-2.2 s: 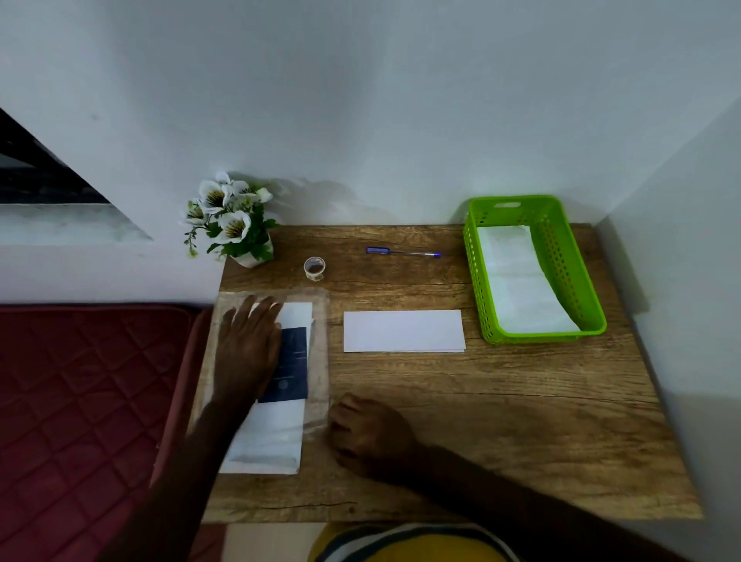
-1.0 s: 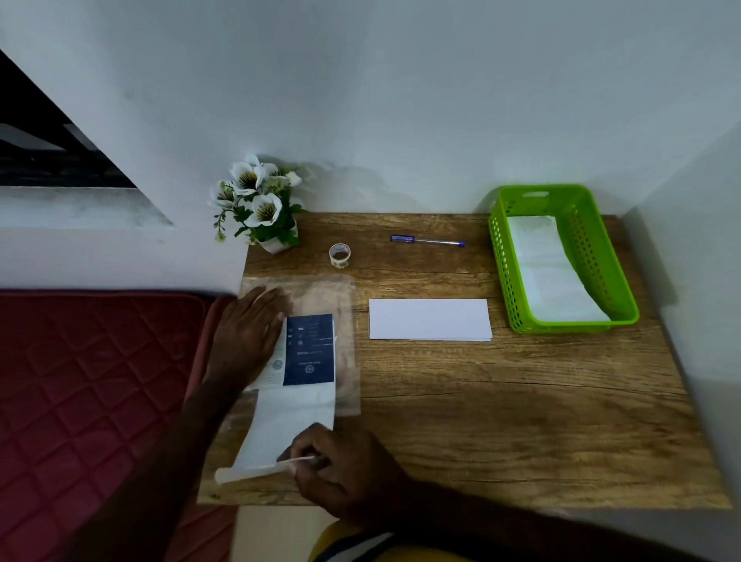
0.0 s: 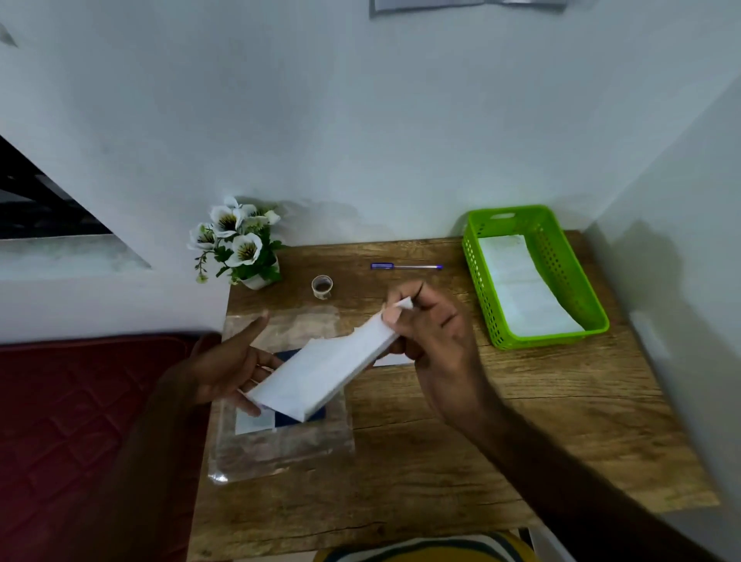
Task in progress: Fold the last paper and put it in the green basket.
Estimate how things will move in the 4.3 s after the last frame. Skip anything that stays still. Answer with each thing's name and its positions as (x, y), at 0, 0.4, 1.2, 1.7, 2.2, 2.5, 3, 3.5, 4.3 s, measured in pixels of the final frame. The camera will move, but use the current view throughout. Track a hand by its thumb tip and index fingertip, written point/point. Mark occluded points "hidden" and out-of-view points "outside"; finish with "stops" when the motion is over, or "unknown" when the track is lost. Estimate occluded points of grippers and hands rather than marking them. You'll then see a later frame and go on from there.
white envelope: (326, 364) (330, 361) (305, 345) (310, 349) stops
folded white paper: (394, 358) (394, 358) (419, 336) (411, 336) (418, 341) (425, 346) (472, 308) (461, 376) (454, 377)
left hand: (271, 316)/(288, 376) (278, 328)/(277, 330) (373, 376)/(357, 354) (384, 385)/(355, 352) (382, 384)/(351, 357) (381, 384)/(350, 356) (375, 387)/(348, 370) (367, 390)/(354, 378) (367, 383)/(355, 380)
right hand: (388, 318)/(388, 317) (388, 339)/(387, 335) (443, 347)/(480, 338) (441, 343)/(455, 350) (437, 348)/(467, 333) (441, 337)/(448, 346) (483, 327)/(480, 302) (479, 362)/(472, 356) (473, 363)/(467, 362)

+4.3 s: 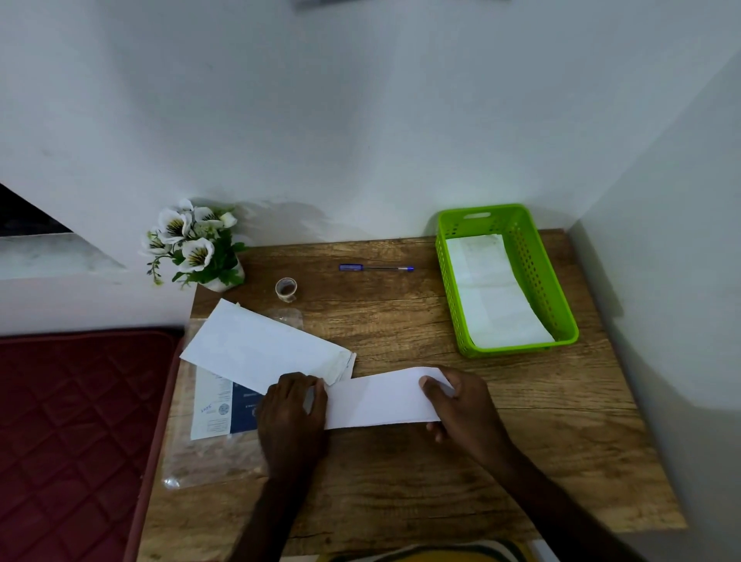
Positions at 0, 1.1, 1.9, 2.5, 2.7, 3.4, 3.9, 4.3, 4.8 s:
folded white paper: (386, 399) (368, 393) (348, 389) hidden hidden hidden hidden hidden hidden
left hand: (322, 391)/(312, 387) (332, 400)/(320, 392) (338, 403)/(325, 394) (345, 398)/(336, 397) (342, 392)/(336, 387) (344, 415)/(341, 391) (347, 417)/(343, 397) stops
right hand: (426, 376)/(419, 375) (406, 386)/(409, 370) (376, 389)/(375, 394) (344, 376)/(344, 390) (372, 375)/(369, 372) (352, 399)/(351, 376) (357, 380)/(357, 350) (358, 407)/(352, 380) (353, 391)/(355, 360)

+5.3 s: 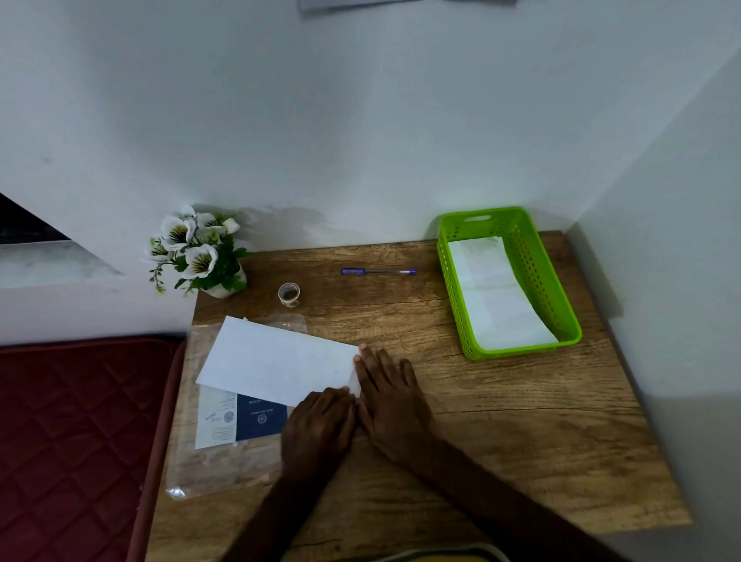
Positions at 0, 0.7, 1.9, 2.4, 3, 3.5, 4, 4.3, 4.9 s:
white envelope: (282, 364) (273, 365) (299, 377) (302, 373) (288, 383) stops
small tape roll: (289, 294) (289, 294) (289, 294) (318, 306) (356, 333) (361, 338) (364, 343) stops
left hand: (355, 412)/(349, 399) (337, 356)/(331, 341) (282, 321)/(276, 298) (321, 315)/(315, 304) (348, 332)/(356, 331) (357, 348)/(359, 337) (362, 358)/(363, 345) (363, 357)/(364, 344) (360, 360)/(362, 350)
right hand: (358, 401)/(362, 363) (350, 407)/(361, 352) (368, 390)/(370, 359) (369, 356)/(368, 334) (361, 330)/(357, 318) (370, 336)/(369, 330) (372, 345)/(372, 337) (370, 345)/(371, 334) (374, 339)/(373, 341)

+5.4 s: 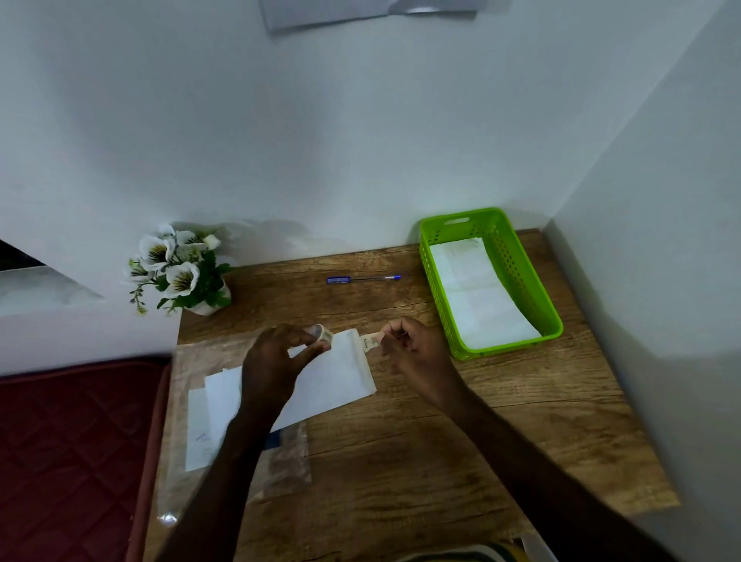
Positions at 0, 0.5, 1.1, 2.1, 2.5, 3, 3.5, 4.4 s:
white envelope: (295, 388) (295, 388) (295, 388) (295, 388) (295, 388) (295, 388) (295, 388) (280, 398)
small tape roll: (320, 337) (311, 306) stops
small printed piece of tape: (372, 341) (390, 378) (374, 384) (364, 384) stops
left hand: (324, 346)/(315, 342) (318, 319)/(302, 311) (361, 376)/(354, 371) (356, 370)/(357, 368) (360, 373)/(358, 369) (359, 384)/(359, 369) (360, 386)/(360, 372) (364, 373)/(357, 368)
right hand: (381, 336)/(380, 340) (397, 372)/(395, 379) (384, 376)/(386, 387) (365, 376)/(369, 379) (365, 376)/(368, 378) (365, 377)/(369, 379) (360, 380)/(381, 372) (363, 388)/(382, 374)

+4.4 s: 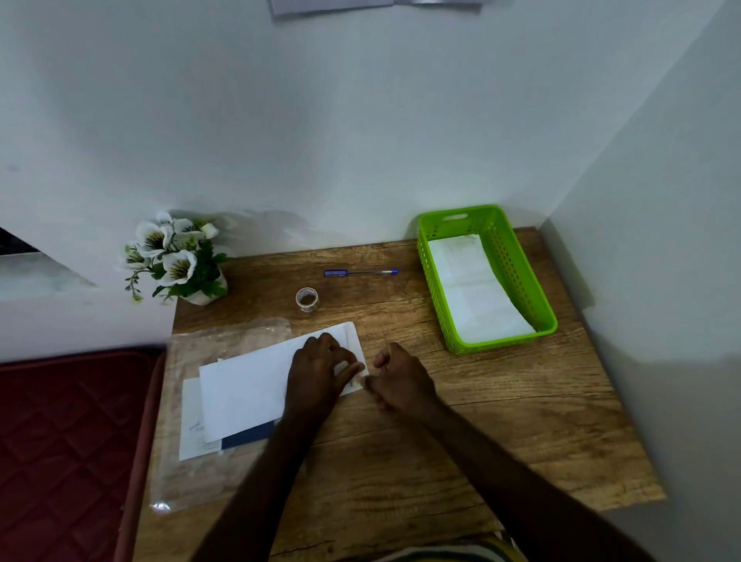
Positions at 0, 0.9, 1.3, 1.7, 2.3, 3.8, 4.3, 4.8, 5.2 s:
white envelope: (280, 381) (282, 379) (283, 380) (286, 371) (291, 370) (368, 350) (371, 345) (507, 231) (502, 287)
small printed piece of tape: (358, 381) (356, 381) (358, 380) (360, 377) hidden (384, 271) (372, 262) hidden hidden
left hand: (360, 366)/(352, 361) (347, 330)/(330, 324) (349, 324)/(335, 324) (355, 320)/(353, 325) (359, 317)/(360, 317) (323, 274)/(326, 276) (313, 279)/(318, 279) (314, 293)/(324, 292) (312, 300)/(322, 298)
right hand: (358, 380)/(377, 367) (352, 374)/(377, 365) (357, 371)/(376, 365) (357, 370)/(374, 370) (364, 370)/(372, 380) (390, 371)/(385, 360) (399, 362)/(393, 356) (530, 273)/(530, 254) (492, 306)/(496, 287)

